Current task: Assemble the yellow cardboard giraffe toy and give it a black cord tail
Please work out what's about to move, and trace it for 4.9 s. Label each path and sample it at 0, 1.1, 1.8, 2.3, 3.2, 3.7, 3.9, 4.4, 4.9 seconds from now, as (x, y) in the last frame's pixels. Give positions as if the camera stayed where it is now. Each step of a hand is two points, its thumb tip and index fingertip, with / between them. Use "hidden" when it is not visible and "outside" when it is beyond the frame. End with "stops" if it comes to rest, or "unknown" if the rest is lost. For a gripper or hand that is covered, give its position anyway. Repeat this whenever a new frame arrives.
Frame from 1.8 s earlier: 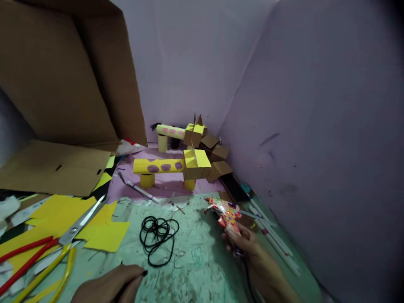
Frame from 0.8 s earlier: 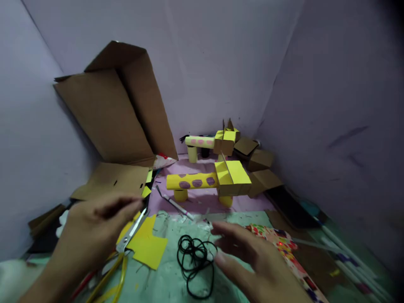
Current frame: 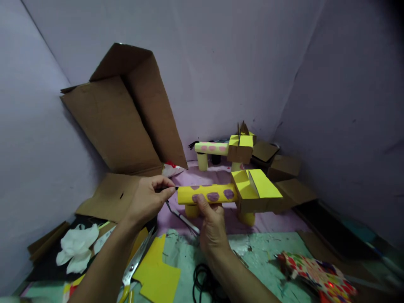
short black cord tail: (175, 189) (181, 193) stops
left hand: (178, 189)/(176, 192) (182, 193)/(178, 194) (179, 194)/(180, 195) (183, 189)/(179, 195) (186, 193)/(181, 190) (187, 194)/(184, 192) (187, 194)/(185, 191) (185, 191)/(181, 189) (185, 193)/(181, 191)

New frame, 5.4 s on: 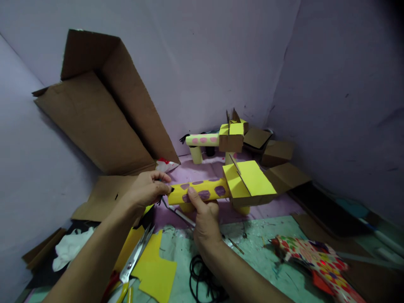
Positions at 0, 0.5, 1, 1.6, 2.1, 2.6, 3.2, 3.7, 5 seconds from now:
right hand: (189, 186)/(190, 187) (189, 187)/(190, 188) (189, 186)/(190, 188) (189, 186)/(190, 187) (189, 187)/(190, 188) (194, 203)/(199, 202) (181, 199)/(173, 193) (178, 197)/(175, 191) (180, 198)/(171, 188)

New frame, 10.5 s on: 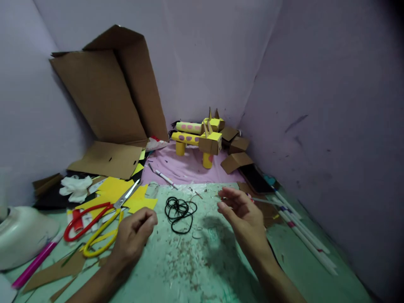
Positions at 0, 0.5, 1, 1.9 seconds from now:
long tangled black cord: (180, 212) (171, 201) (92, 169) (92, 169)
left hand: (155, 217)/(150, 228) (161, 194)/(163, 197) (145, 166)/(146, 166) (178, 170)/(180, 174)
right hand: (220, 202)/(222, 191) (216, 211)/(212, 206) (219, 211)/(215, 208) (206, 224)/(202, 225)

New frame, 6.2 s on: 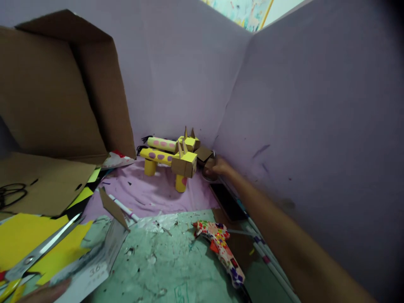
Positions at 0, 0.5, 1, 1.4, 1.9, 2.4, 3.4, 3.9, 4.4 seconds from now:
colorful patterned glue gun: (219, 242) (219, 242) (219, 242) (219, 242) (219, 242) (219, 242) (219, 242) (219, 244) (228, 237)
folded cardboard strip with printed label: hidden hidden (72, 247) (100, 246) (102, 249) (104, 246) (104, 247) (102, 250) hidden
folded white and brown cardboard piece: hidden (222, 160) outside outside stops

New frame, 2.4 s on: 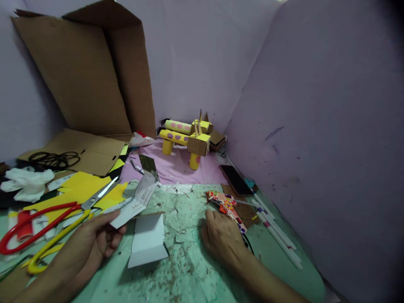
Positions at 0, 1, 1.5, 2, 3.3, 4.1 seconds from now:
colorful patterned glue gun: (227, 205) (227, 205) (227, 207) (235, 203) (231, 205) (231, 205)
folded cardboard strip with printed label: (141, 195) (141, 196) (140, 197) hidden (125, 184) (152, 198)
folded white and brown cardboard piece: (148, 240) (148, 240) (148, 240) (148, 240) (157, 227) (170, 238)
right hand: (210, 226)/(207, 225) (211, 245)/(212, 254) (241, 230)/(244, 232) (237, 213)/(240, 219) (176, 196)/(174, 199) (177, 196)/(176, 203)

